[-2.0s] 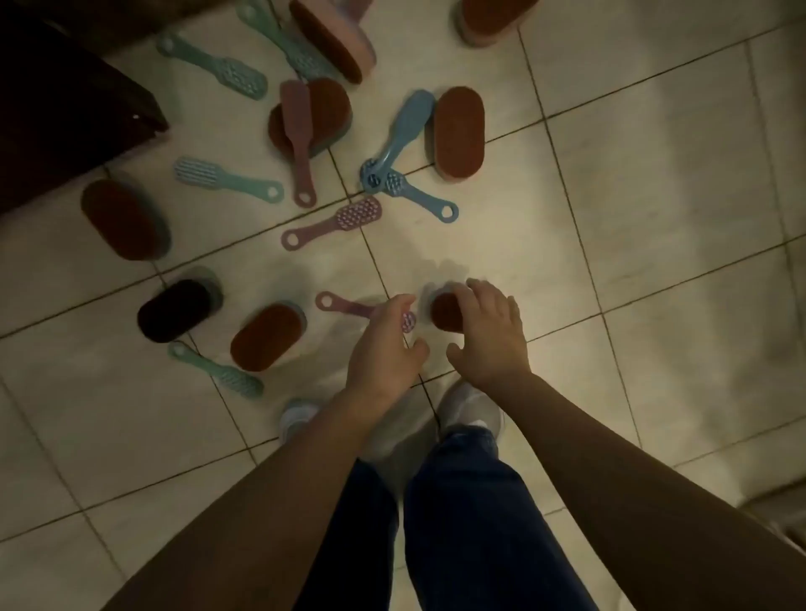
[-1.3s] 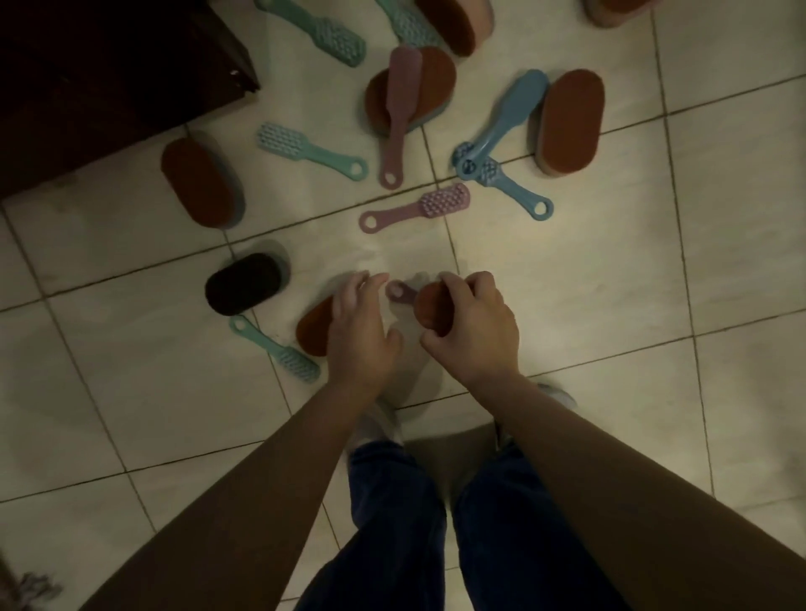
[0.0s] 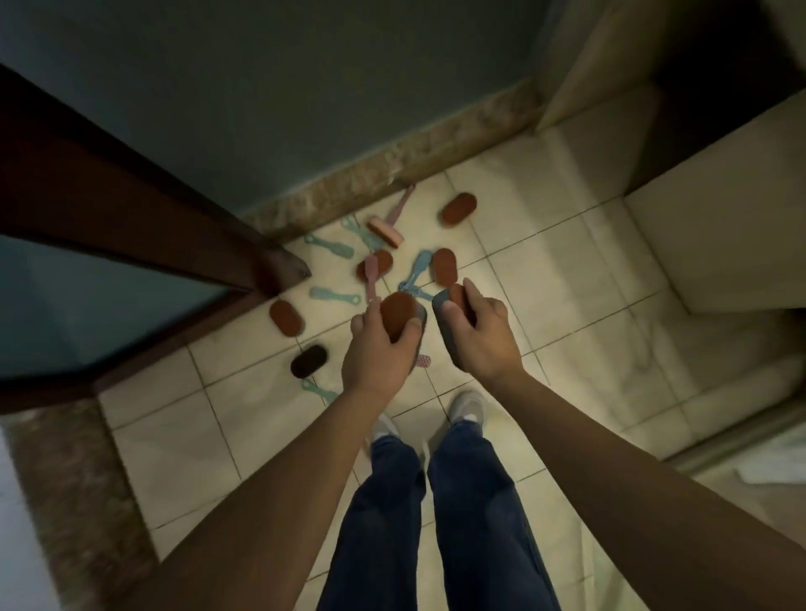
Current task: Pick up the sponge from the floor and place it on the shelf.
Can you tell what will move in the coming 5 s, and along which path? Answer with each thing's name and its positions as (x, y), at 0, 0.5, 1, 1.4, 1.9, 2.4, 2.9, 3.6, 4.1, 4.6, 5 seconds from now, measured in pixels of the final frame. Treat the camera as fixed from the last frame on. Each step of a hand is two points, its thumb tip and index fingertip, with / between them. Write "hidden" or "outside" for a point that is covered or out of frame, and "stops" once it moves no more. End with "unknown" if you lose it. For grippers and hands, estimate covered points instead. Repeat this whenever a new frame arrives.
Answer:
blue sponge with brown top and dark underside: (451, 317) outside hidden hidden hidden hidden hidden hidden hidden hidden hidden
blue sponge with brown top: (402, 316) (594, 70) hidden hidden hidden hidden hidden hidden hidden hidden hidden
left hand: (413, 316)/(377, 292) outside unknown
right hand: (447, 298)/(469, 275) outside unknown

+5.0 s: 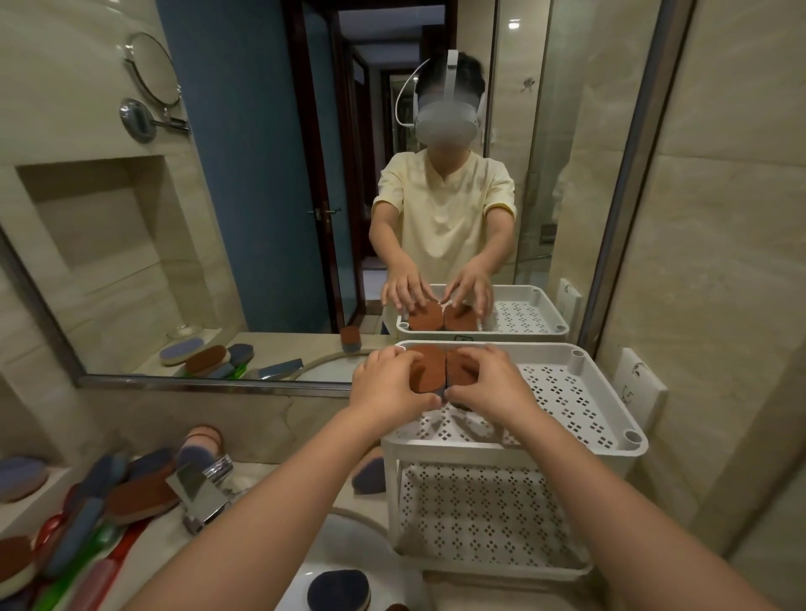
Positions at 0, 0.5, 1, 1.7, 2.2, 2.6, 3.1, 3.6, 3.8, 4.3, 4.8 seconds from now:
blue sponge with brown top and dark underside: (462, 372) (426, 408) stops
blue sponge with brown top: (428, 370) (354, 420) stops
left hand: (442, 394)/(421, 348) (265, 437)/(261, 408) outside unknown
right hand: (447, 392)/(456, 347) (323, 418)/(314, 374) outside unknown

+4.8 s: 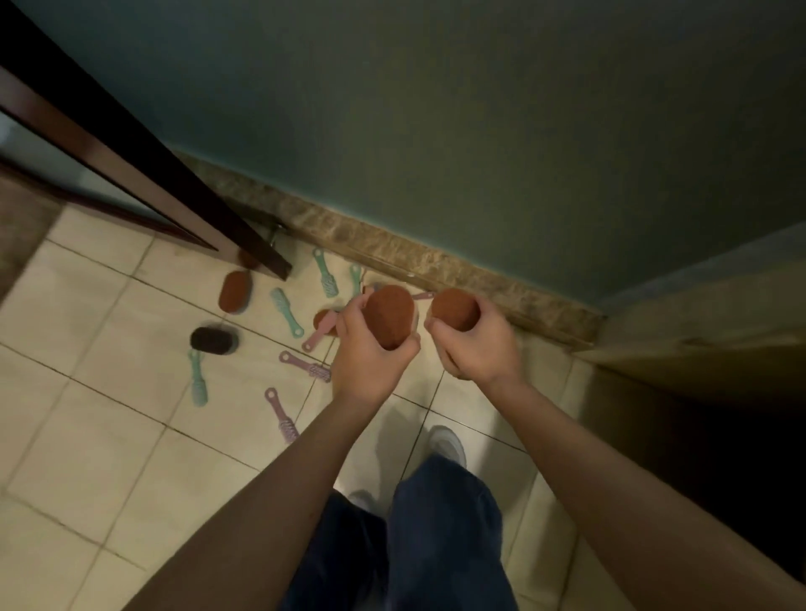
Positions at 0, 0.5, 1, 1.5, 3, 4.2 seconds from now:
pink sponge with brown top: (389, 316) (593, 129) hidden hidden hidden hidden
pink sponge with brown top: (455, 312) (800, 207) hidden hidden hidden hidden
left hand: (419, 333)/(371, 295) (743, 221)/(482, 71) unknown
right hand: (430, 318)/(451, 304) outside unknown

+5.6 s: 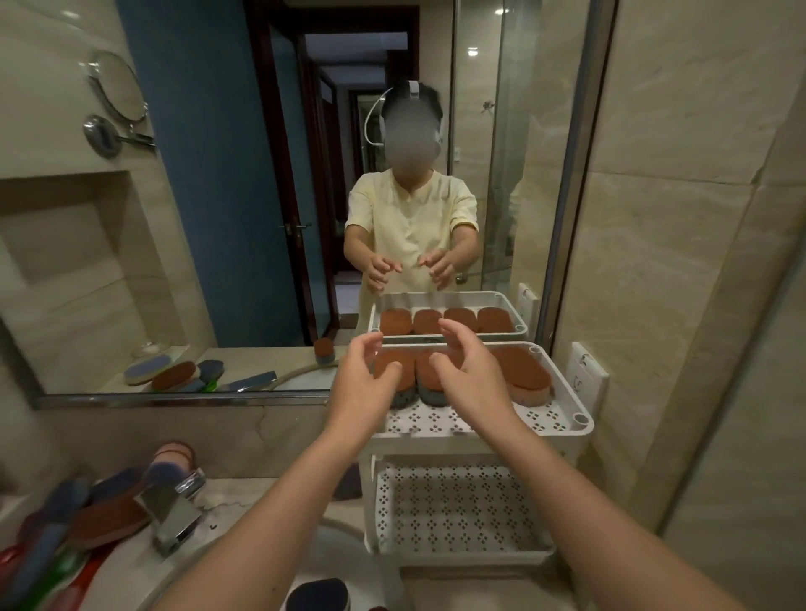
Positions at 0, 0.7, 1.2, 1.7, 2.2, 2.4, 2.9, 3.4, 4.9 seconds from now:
left hand: (399, 359)/(385, 329) outside unknown
right hand: (433, 350)/(438, 314) outside unknown

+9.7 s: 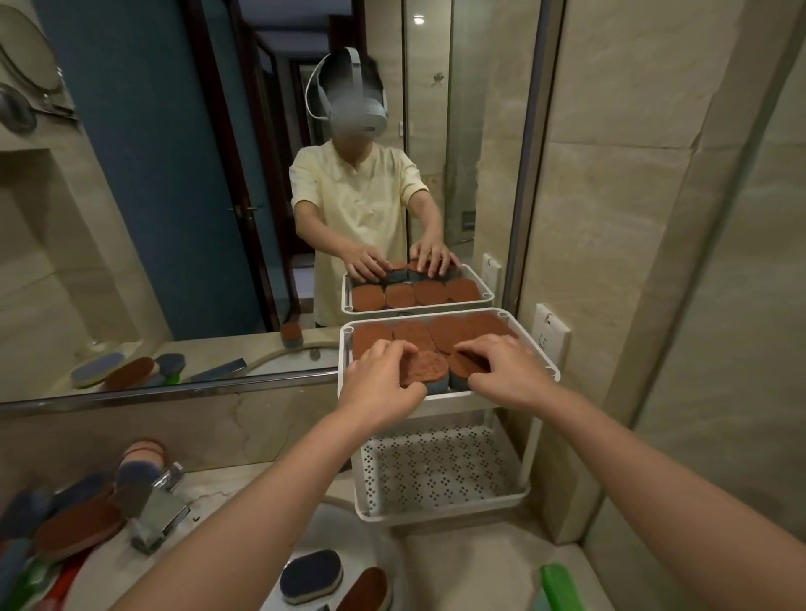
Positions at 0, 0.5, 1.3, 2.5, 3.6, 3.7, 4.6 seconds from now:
left hand: (419, 381)/(416, 345) (400, 367)/(413, 341) outside unknown
right hand: (468, 379)/(451, 341) (462, 353)/(450, 326) outside unknown

